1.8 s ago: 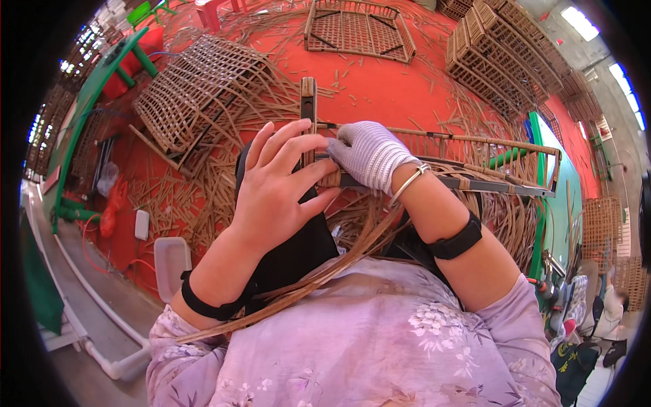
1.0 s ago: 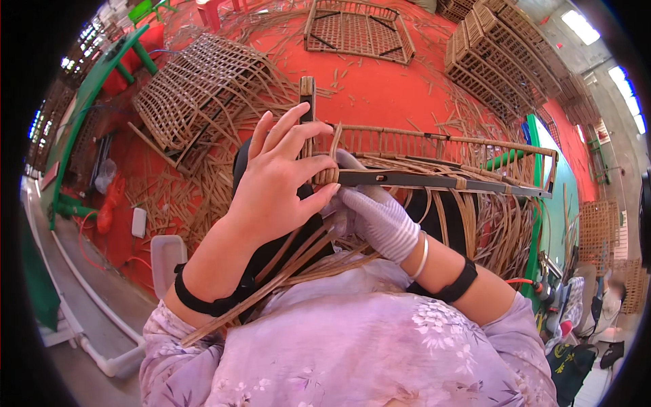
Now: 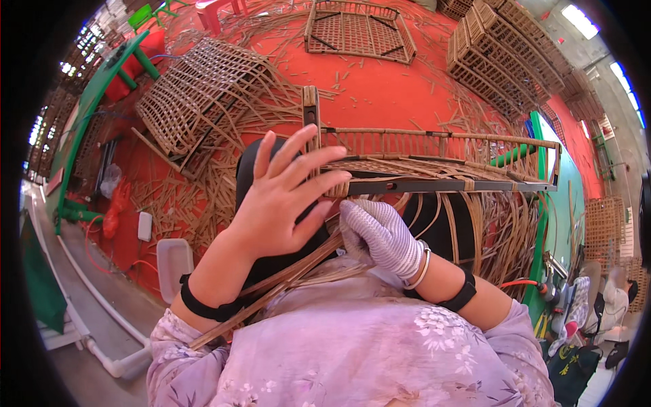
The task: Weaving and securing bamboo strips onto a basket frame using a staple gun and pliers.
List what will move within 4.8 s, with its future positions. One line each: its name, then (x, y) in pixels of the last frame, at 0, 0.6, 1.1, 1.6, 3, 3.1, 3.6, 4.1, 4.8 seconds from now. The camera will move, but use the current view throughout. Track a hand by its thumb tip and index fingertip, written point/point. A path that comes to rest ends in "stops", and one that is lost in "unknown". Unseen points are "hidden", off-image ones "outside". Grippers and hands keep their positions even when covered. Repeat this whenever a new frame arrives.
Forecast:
metal basket frame with woven bamboo: (425, 171) (431, 164) (433, 156) (424, 154) (434, 168) (433, 167) (425, 165) (419, 164) (398, 152)
thin bamboo binding strip: (341, 196) (351, 182) (354, 179) (328, 187) (361, 190) (356, 186) (355, 182) (357, 215) (364, 224)
left hand: (326, 204)/(341, 182) (347, 176)/(347, 173) (351, 206)/(356, 187) (342, 192)/(340, 220) (359, 196)/(354, 157) (336, 195)/(330, 161) (316, 210)/(321, 191) (332, 228)/(335, 208) (348, 227)/(350, 208)
right hand: (337, 237)/(332, 224) (317, 271)/(327, 269) (354, 182)/(370, 160) (349, 189)/(370, 170) (354, 198)/(354, 182) (356, 194)/(354, 181) (354, 189)/(354, 180) (352, 212)/(346, 198) (364, 197)/(372, 168)

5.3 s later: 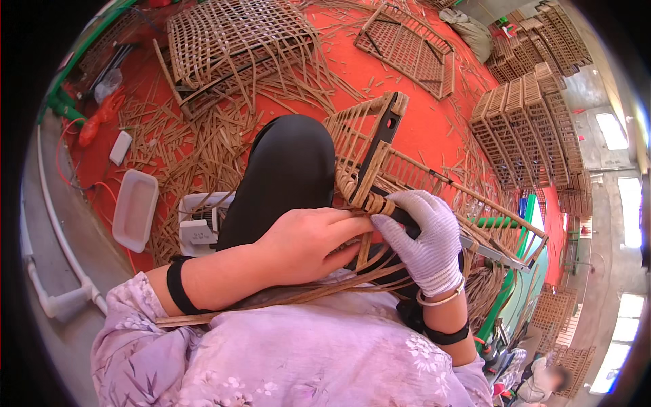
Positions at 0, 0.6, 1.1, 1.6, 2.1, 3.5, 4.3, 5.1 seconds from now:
metal basket frame with woven bamboo: (448, 203) (448, 206) (453, 207) (450, 210) (449, 213) (446, 209) (449, 213) (453, 218)
thin bamboo binding strip: (364, 249) (367, 240) (367, 226) (373, 233) (356, 273) (349, 250) (398, 257) (385, 283)
left hand: (353, 250)/(370, 227) (351, 232)/(363, 211) (353, 236)/(374, 200) (351, 237)/(375, 201) (358, 266)/(379, 253) (363, 251)/(367, 240) (388, 279)/(374, 278) (384, 284)/(384, 276)
right hand: (377, 220)/(393, 201) (375, 216)/(385, 194) (385, 227)/(391, 214) (381, 255)/(400, 255) (420, 262)/(405, 264) (380, 220)/(387, 202) (367, 219)/(374, 196) (374, 234)/(374, 209)

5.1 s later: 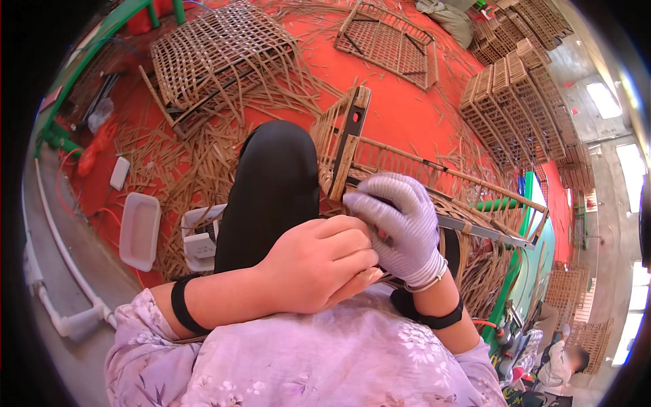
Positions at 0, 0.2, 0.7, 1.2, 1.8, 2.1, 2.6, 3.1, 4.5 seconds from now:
metal basket frame with woven bamboo: (435, 196) (433, 196) (432, 197) (437, 196) (433, 194) (449, 200) (448, 203) (446, 201) (440, 207)
thin bamboo binding strip: (372, 269) (358, 282) (391, 233) (401, 210) (405, 217) (405, 178) (370, 143) (348, 192) (346, 199)
left hand: (371, 270)/(371, 262) (369, 280)/(380, 254) (348, 226)/(360, 191) (343, 219)/(353, 198) (335, 210)/(351, 188) (338, 212)/(351, 190) (337, 213)/(349, 193) (339, 210)/(350, 190) (344, 205)/(347, 186)
right hand: (358, 223)/(353, 197) (359, 241)/(356, 222) (366, 231)/(369, 218) (378, 215)/(378, 204) (379, 225)/(379, 217) (379, 196)/(381, 189) (367, 174)/(370, 170) (346, 172)/(350, 189) (345, 204)/(334, 195)

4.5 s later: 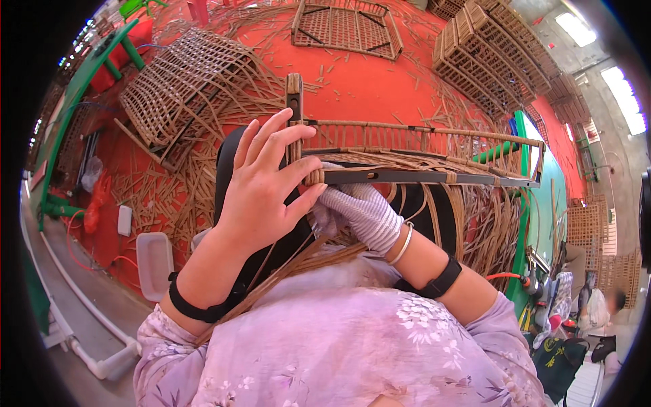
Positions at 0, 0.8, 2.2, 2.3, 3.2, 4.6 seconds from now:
metal basket frame with woven bamboo: (412, 163) (410, 157) (427, 156) (428, 157) (420, 156) (417, 156)
thin bamboo binding strip: (317, 181) (334, 193) (329, 154) (329, 154) (306, 155) (309, 161)
left hand: (315, 186)/(313, 167) (318, 191)/(315, 171) (328, 169)/(323, 159) (327, 166)/(323, 156) (311, 156)/(307, 144) (319, 140)/(299, 145)
right hand: (319, 186)/(309, 181) (334, 203)/(337, 214) (332, 143)/(347, 153) (333, 140)/(346, 152) (310, 179)/(328, 162) (313, 173)/(329, 161)

